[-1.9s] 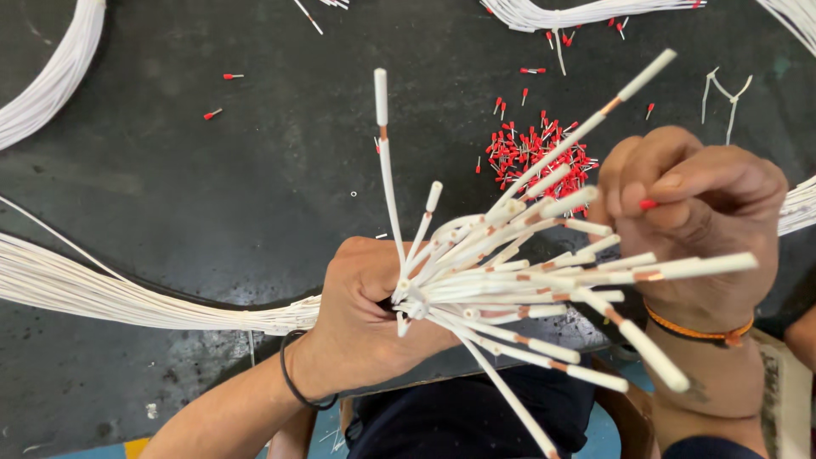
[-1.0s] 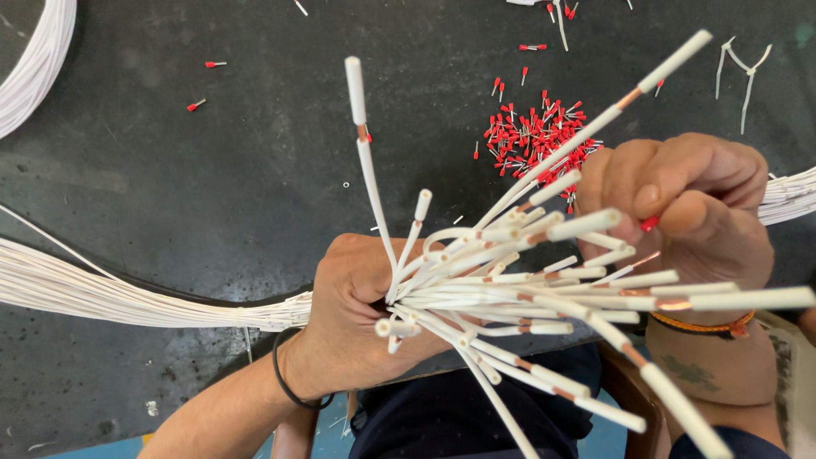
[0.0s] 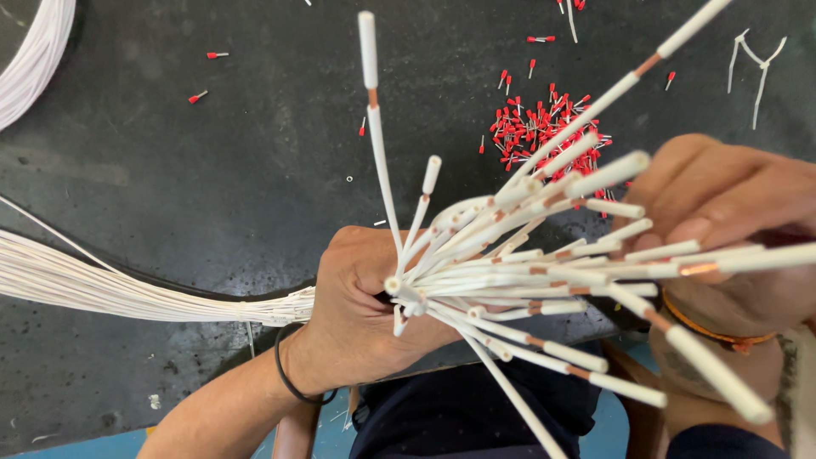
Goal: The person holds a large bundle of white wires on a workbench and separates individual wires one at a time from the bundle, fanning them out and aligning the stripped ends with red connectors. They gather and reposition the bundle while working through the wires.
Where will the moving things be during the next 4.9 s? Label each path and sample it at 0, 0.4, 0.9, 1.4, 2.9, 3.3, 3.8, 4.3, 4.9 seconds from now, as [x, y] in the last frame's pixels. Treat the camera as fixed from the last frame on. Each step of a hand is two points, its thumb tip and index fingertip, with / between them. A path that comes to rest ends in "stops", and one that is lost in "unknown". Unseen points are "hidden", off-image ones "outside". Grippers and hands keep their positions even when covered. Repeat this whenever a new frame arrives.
large bundle of white wires with stripped ends: [421, 283] [410, 268] [408, 266] [428, 268] [467, 312] [452, 279] [448, 256] [424, 244] [402, 240]
red ferrule connector: [660, 245] [651, 246] [640, 246] [615, 253] [604, 181] hidden hidden hidden hidden
left hand: [480, 315]/[479, 278] [471, 309]/[475, 276] [468, 286]/[467, 259] [480, 285]/[484, 251] [508, 350]/[525, 314] [501, 297]/[520, 249] [497, 269]/[514, 230] [480, 253]/[490, 219] [473, 242]/[473, 217]
right hand: [702, 265]/[691, 236] [649, 259]/[651, 227] [659, 239]/[659, 226] [590, 255]/[598, 211] [539, 270]/[510, 228] [609, 273]/[628, 234] [612, 223]/[620, 222] [609, 158]/[625, 141] [527, 145]/[539, 141]

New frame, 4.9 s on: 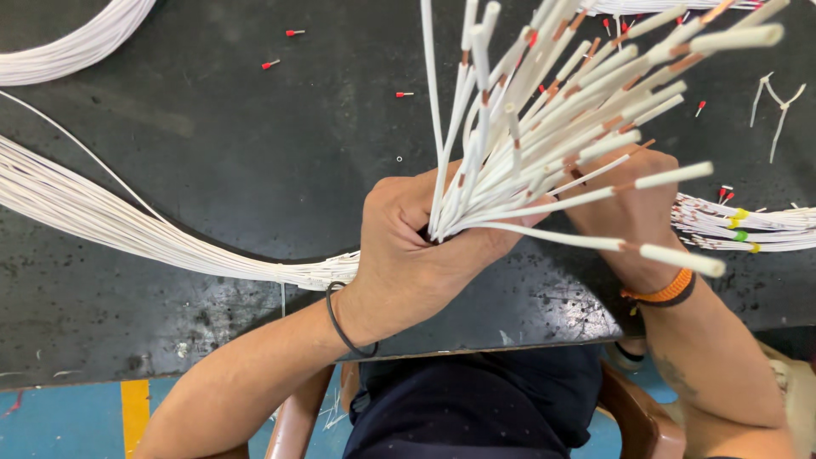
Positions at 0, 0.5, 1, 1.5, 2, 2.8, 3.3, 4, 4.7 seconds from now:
large bundle of white wires with stripped ends: [459, 214] [463, 214] [468, 220] [472, 221] [475, 234] [483, 250] [478, 249] [478, 250] [476, 243]
red ferrule connector: hidden hidden hidden hidden [673, 157] hidden hidden hidden [628, 248]
left hand: [526, 223]/[528, 200] [525, 229]/[536, 203] [526, 234]/[539, 202] [528, 241]/[536, 216] [525, 258]/[535, 227] [523, 274]/[540, 243] [516, 271]/[536, 249] [520, 271]/[530, 243] [522, 265]/[533, 237]
right hand: [562, 154]/[574, 152] [582, 139]/[578, 108] [593, 150]/[600, 123] [579, 174]/[576, 136] [721, 181]/[705, 150] [714, 190]/[682, 169] [702, 196]/[655, 198] [714, 228]/[673, 228] [656, 251]/[657, 243]

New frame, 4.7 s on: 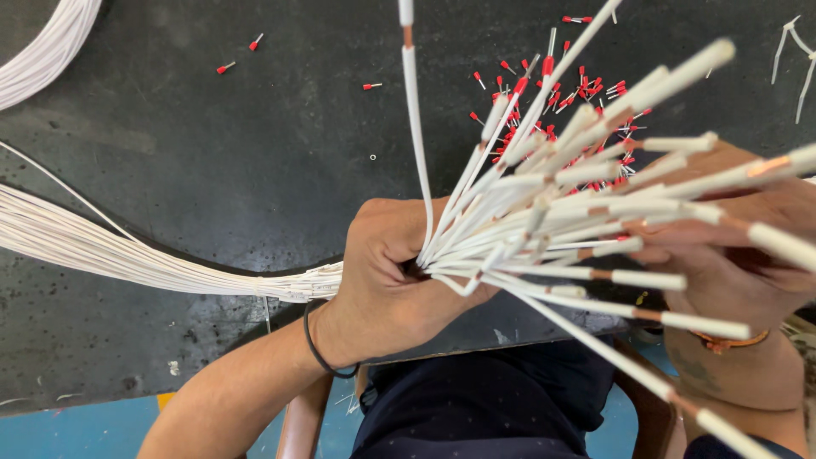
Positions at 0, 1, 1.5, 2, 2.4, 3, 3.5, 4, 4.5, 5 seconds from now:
large bundle of white wires with stripped ends: [449, 251] [466, 232] [493, 273] [481, 250] [473, 237] [465, 251] [454, 230] [464, 240] [474, 254] [425, 195]
red ferrule connector: [624, 238] [619, 203] [598, 173] hidden hidden hidden hidden hidden hidden hidden
left hand: [499, 272]/[510, 241] [508, 243]/[525, 229] [534, 311]/[557, 272] [531, 277]/[556, 238] [526, 254]/[547, 221] [513, 260]/[531, 226] [512, 236]/[526, 198] [511, 244]/[533, 209] [506, 244]/[518, 217] [481, 195]/[488, 169]
right hand: [654, 241]/[656, 232] [578, 223]/[591, 202] [589, 219]/[562, 186] [580, 258]/[592, 217] [592, 221]/[595, 210] [651, 214]/[673, 191] [703, 147]/[731, 82] [689, 185]/[703, 160] [733, 170]/[744, 136] [508, 202]/[518, 184]

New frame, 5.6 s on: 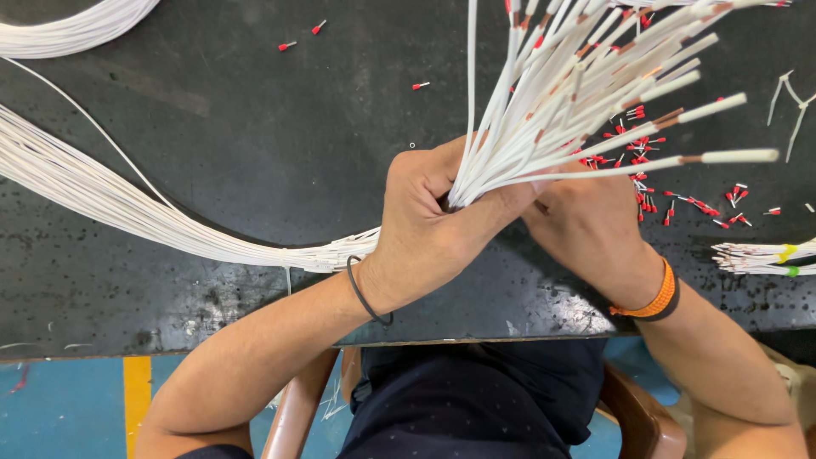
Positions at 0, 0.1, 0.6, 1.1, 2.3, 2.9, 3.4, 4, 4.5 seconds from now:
large bundle of white wires with stripped ends: [474, 181] [475, 181] [475, 187] [491, 215] [493, 219] [492, 220] [504, 223] [502, 194] [530, 236]
red ferrule connector: hidden hidden hidden hidden [687, 226] [644, 240] [637, 237] [638, 197] hidden
left hand: [530, 185]/[537, 163] [529, 187]/[535, 165] [531, 197]/[542, 172] [536, 232]/[552, 209] [537, 236]/[549, 202] [539, 237]/[555, 210] [553, 241]/[571, 205] [544, 214]/[559, 195] [566, 271]/[584, 238]
right hand: [522, 193]/[521, 175] [520, 191]/[516, 169] [575, 183]/[584, 157] [700, 184]/[697, 166] [732, 214]/[696, 219] [657, 251]/[676, 231] [660, 268]/[653, 223] [605, 221]/[608, 206] [634, 214]/[616, 192]

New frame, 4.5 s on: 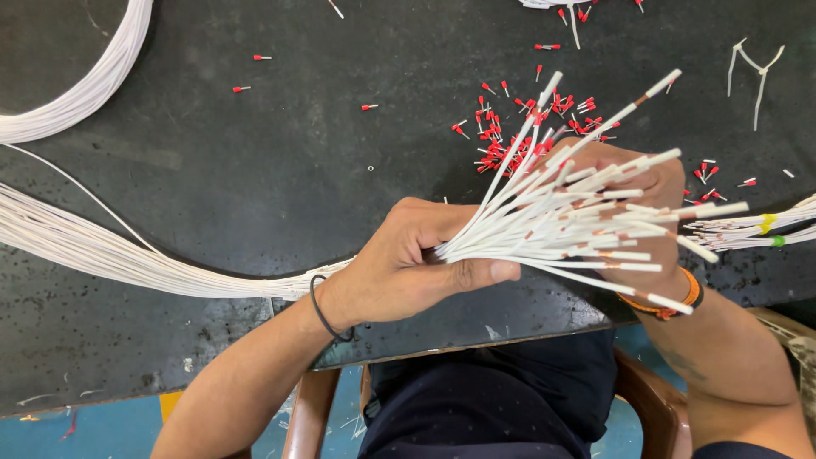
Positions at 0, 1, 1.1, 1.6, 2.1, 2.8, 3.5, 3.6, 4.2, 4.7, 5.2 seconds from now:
large bundle of white wires with stripped ends: [472, 242] [448, 217] [448, 214] [399, 190] [413, 200] [419, 202] [425, 201] [426, 198] [441, 231] stops
left hand: [507, 272]/[524, 238] [495, 231]/[511, 209] [497, 229]/[509, 205] [464, 190]/[467, 177] [467, 198]/[472, 173] [478, 203]/[484, 177] [476, 202]/[485, 182] [479, 201]/[489, 180] [483, 242]/[497, 219] stops
right hand: [594, 204]/[576, 184] [570, 203]/[567, 198] [590, 205]/[580, 196] [531, 210]/[532, 139] [526, 164]/[525, 149] [551, 152]/[539, 135] [495, 219]/[483, 204] [509, 221]/[494, 208] [629, 161]/[628, 157] [659, 182]/[626, 173] [664, 186]/[660, 170]

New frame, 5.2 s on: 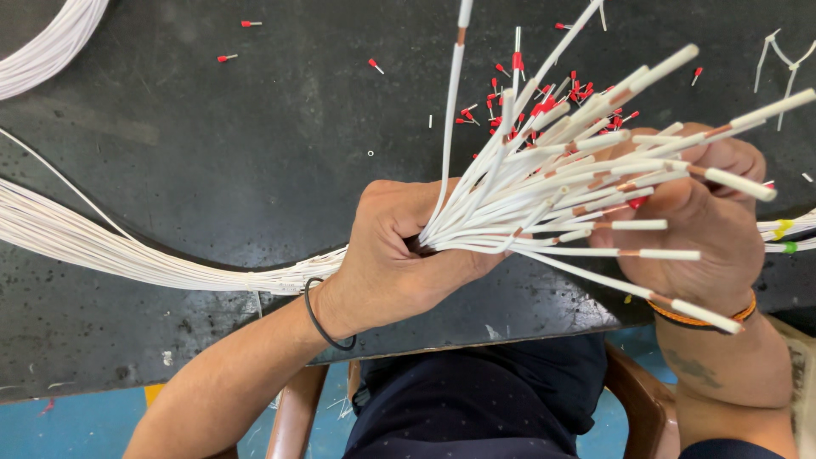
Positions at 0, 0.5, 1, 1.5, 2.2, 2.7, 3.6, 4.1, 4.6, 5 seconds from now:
large bundle of white wires with stripped ends: [451, 232] [451, 231] [452, 227] [471, 238] [458, 220] [470, 227] [464, 219] [473, 239] [468, 230] [450, 215]
red ferrule connector: [637, 201] [637, 205] [605, 223] [602, 213] [598, 201] hidden hidden hidden hidden hidden
left hand: [499, 246]/[514, 215] [501, 245]/[517, 216] [495, 245]/[515, 211] [518, 253]/[533, 215] [513, 241]/[527, 202] [523, 245]/[536, 200] [498, 246]/[513, 248] [522, 274]/[546, 240] [520, 253]/[544, 234] [507, 231]/[527, 209]
right hand: [689, 189]/[686, 171] [686, 199]/[663, 177] [624, 229]/[646, 207] [595, 217]/[617, 199] [610, 192]/[621, 188] [620, 198]/[637, 199] [556, 213]/[566, 202] [570, 217]/[594, 194] [569, 214]/[574, 216] [591, 211]/[600, 192]

